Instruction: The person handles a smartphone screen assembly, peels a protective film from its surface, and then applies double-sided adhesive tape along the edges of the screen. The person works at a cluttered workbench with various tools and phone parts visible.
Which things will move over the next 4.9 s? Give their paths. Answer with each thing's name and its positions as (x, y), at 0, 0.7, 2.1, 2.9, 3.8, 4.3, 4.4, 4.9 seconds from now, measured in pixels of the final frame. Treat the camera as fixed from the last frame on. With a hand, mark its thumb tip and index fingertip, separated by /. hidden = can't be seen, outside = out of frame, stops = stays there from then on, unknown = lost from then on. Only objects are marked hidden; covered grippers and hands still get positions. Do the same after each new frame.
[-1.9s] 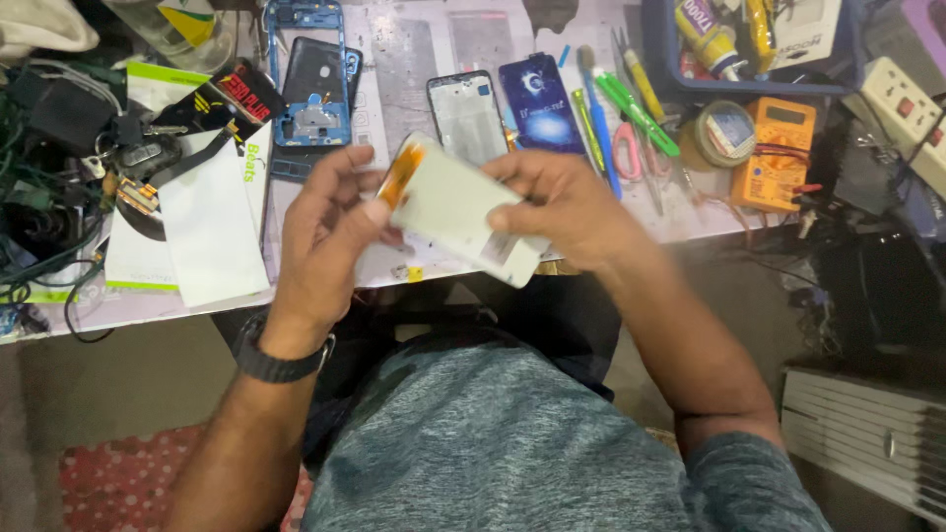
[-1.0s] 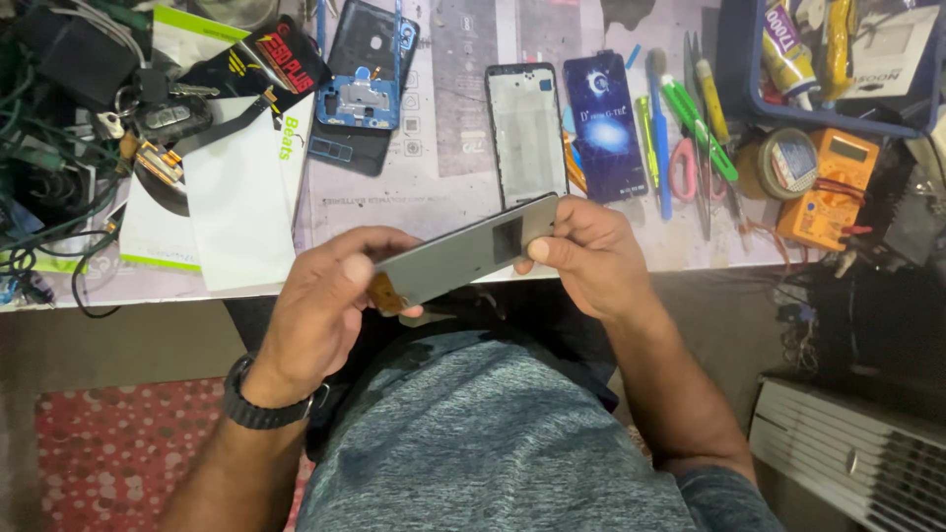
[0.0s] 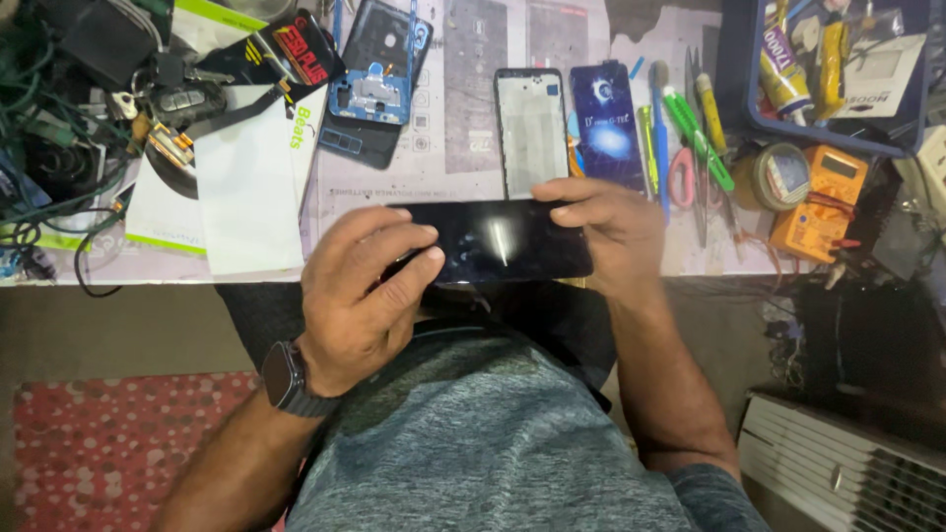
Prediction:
phone screen with white backing and orange flex cable: (491, 242) (494, 243) (497, 233) (510, 211) (499, 205) (485, 219) (496, 227) (483, 238)
left hand: (432, 268)/(441, 252) (430, 267)/(440, 259) (476, 263)/(493, 267) (485, 269)/(481, 250) (485, 232)/(461, 150) (511, 272)/(480, 142) (508, 280)/(492, 153) (464, 293)/(450, 163)
right hand: (551, 225)/(557, 217) (559, 219)/(564, 219) (532, 189)/(520, 142) (511, 231)/(543, 111) (525, 194)/(536, 141) (501, 262)/(514, 180) (501, 282)/(516, 165) (486, 299)/(495, 166)

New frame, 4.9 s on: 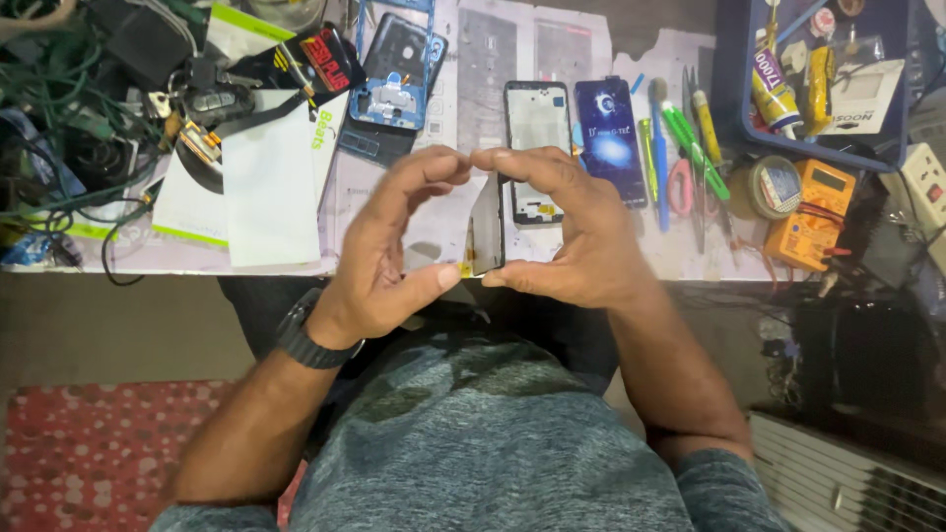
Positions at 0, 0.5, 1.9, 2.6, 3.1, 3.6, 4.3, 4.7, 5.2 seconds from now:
phone screen with white backing and orange flex cable: (486, 226) (477, 236) (493, 233) (486, 186) (473, 180) (483, 183) (497, 206) (508, 201) (513, 202)
left hand: (469, 273)/(458, 155) (488, 286)/(481, 195) (487, 283)/(478, 187) (495, 188)/(468, 110) (456, 150)/(429, 89) (447, 144)/(426, 100) (479, 179)/(469, 143) (494, 188)/(485, 166) (499, 191)/(491, 167)
right hand: (487, 284)/(498, 159) (492, 286)/(494, 175) (493, 289)/(502, 177) (490, 258)/(495, 139) (490, 249)/(476, 151) (495, 249)/(477, 150) (521, 263)/(476, 196) (531, 209)/(524, 181) (536, 201)/(529, 180)

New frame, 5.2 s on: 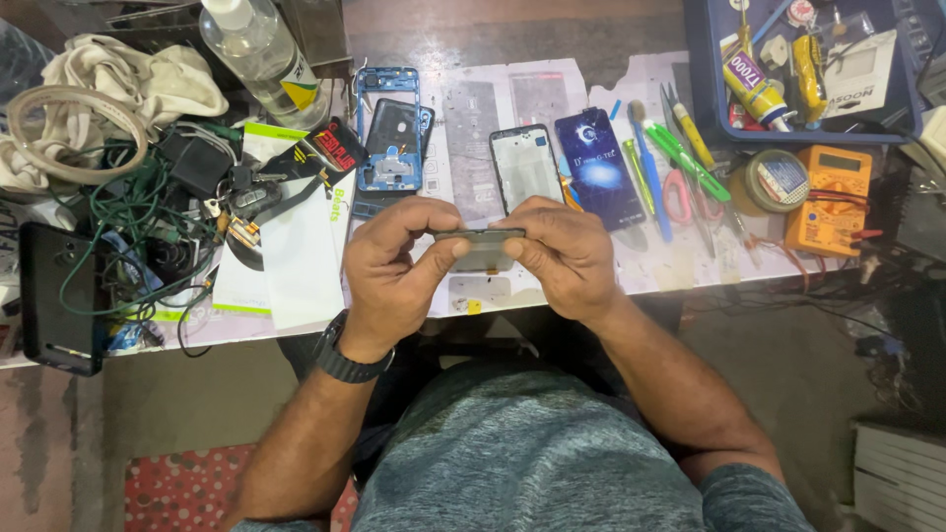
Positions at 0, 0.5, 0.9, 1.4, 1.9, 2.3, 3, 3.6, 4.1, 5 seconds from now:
phone screen with white backing and orange flex cable: (482, 250) (487, 244) (490, 238) (489, 240) (502, 234) (500, 239) (487, 249) (491, 253) (494, 258) (494, 247)
left hand: (466, 243)/(454, 223) (477, 272)/(475, 240) (446, 263)/(498, 230) (459, 267)/(498, 236) (463, 264)/(500, 232) (470, 269)/(491, 230) (493, 296)/(477, 223) (504, 301)/(476, 222) (499, 307)/(480, 231) (490, 268)/(485, 227)
right hand: (504, 246)/(495, 227) (516, 231)/(511, 231) (517, 217)/(506, 204) (514, 235)/(528, 217) (519, 235)/(532, 222) (518, 236)/(533, 229) (515, 291)/(562, 209) (509, 304)/(561, 205) (511, 305)/(557, 216) (478, 285)/(537, 208)

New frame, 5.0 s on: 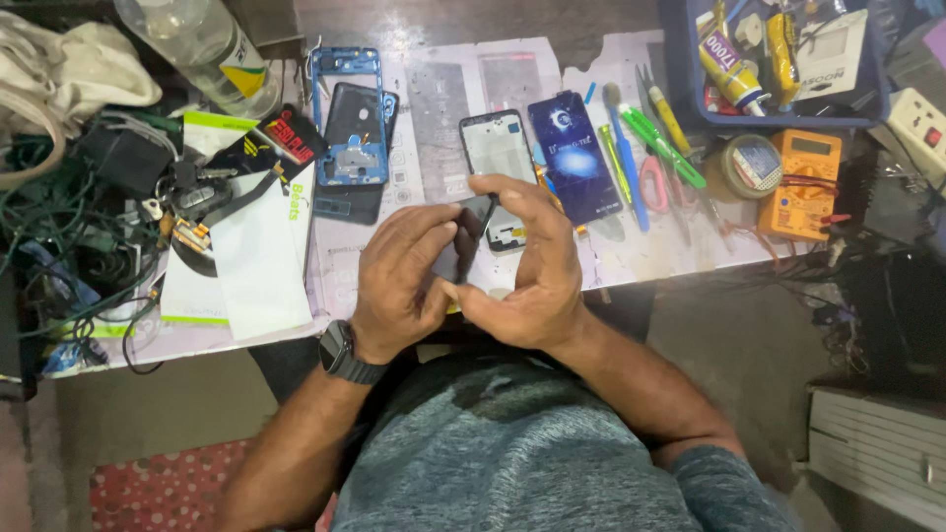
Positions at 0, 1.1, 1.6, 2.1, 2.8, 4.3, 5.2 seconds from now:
phone screen with white backing and orange flex cable: (467, 241) (440, 250) (437, 248) (439, 241) (438, 242) (428, 224) (424, 228)
left hand: (463, 263)/(456, 219) (442, 256)/(431, 235) (438, 246)/(428, 233) (426, 245)/(416, 230) (421, 234)/(413, 218) (411, 208)/(403, 187) (408, 221)/(397, 193)
right hand: (452, 281)/(510, 199) (466, 246)/(464, 232) (461, 244)/(462, 230) (465, 237)/(458, 220) (445, 236)/(442, 201) (485, 244)/(468, 240) (479, 239)/(470, 231)

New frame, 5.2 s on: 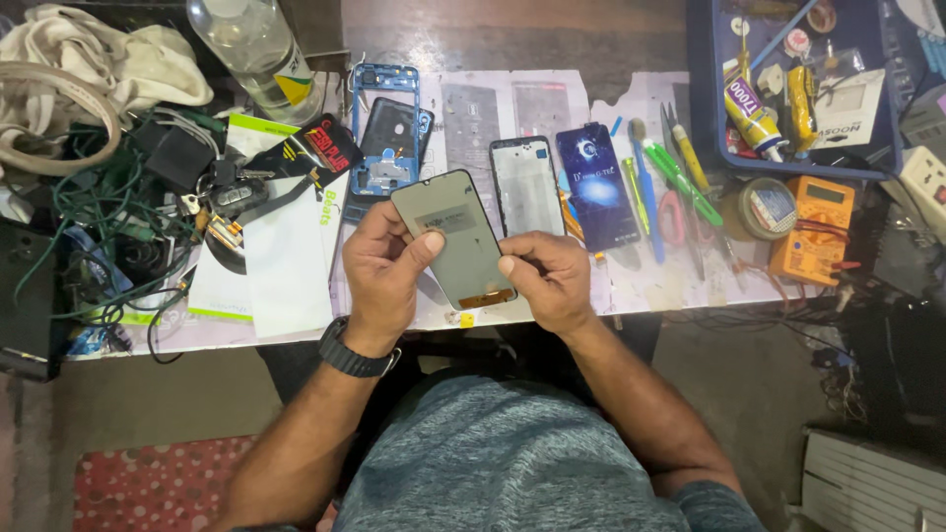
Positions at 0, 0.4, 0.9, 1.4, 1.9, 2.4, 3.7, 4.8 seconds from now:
phone screen with white backing and orange flex cable: (455, 241) (443, 236) (448, 245) (464, 255) (466, 261) (450, 253) stops
black phone frame with silver plate: (528, 192) (528, 192) (523, 190) (528, 181) (527, 185) (504, 186) stops
left hand: (438, 233)/(429, 206) (429, 230)/(420, 209) (436, 230)/(424, 200) (449, 231)/(416, 174) (451, 238)/(409, 178) (453, 246)/(416, 196) (165, 130)/(155, 116) (392, 272)/(372, 245)
right hand: (502, 256)/(493, 248) (502, 252)/(494, 223) (508, 244)/(501, 222) (524, 229)/(518, 210) (522, 227)/(522, 207) (513, 231)/(509, 215) (508, 243)/(511, 233) (493, 275)/(488, 245)

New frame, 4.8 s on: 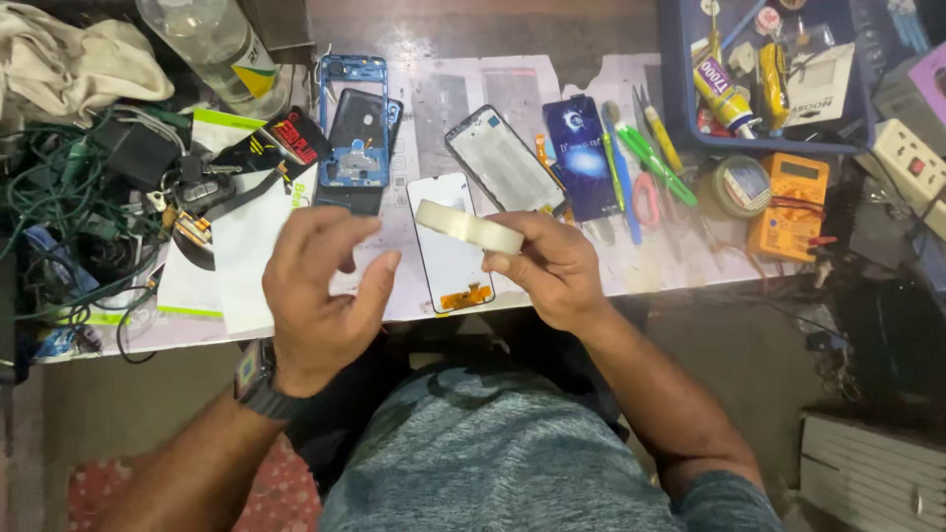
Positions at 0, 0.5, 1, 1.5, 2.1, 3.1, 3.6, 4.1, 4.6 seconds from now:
roll of clear tape: (469, 228) (477, 236) (491, 242) (487, 249) (467, 255) (471, 268) (482, 290) (483, 294) (488, 304)
left hand: (393, 254)/(372, 227) (448, 241)/(435, 213) (461, 259)/(444, 216) (456, 263)/(457, 229) (444, 268)/(422, 221) (431, 282)/(424, 242) (456, 317)/(472, 299) (471, 324)/(469, 303) (466, 330)/(471, 316)
right hand: (494, 257)/(488, 227) (511, 247)/(502, 244) (517, 259)/(513, 229) (513, 262)/(512, 227) (501, 274)/(505, 246) (504, 279)/(500, 248) (497, 289)/(493, 261) (504, 294)/(495, 270) (499, 314)/(497, 281)

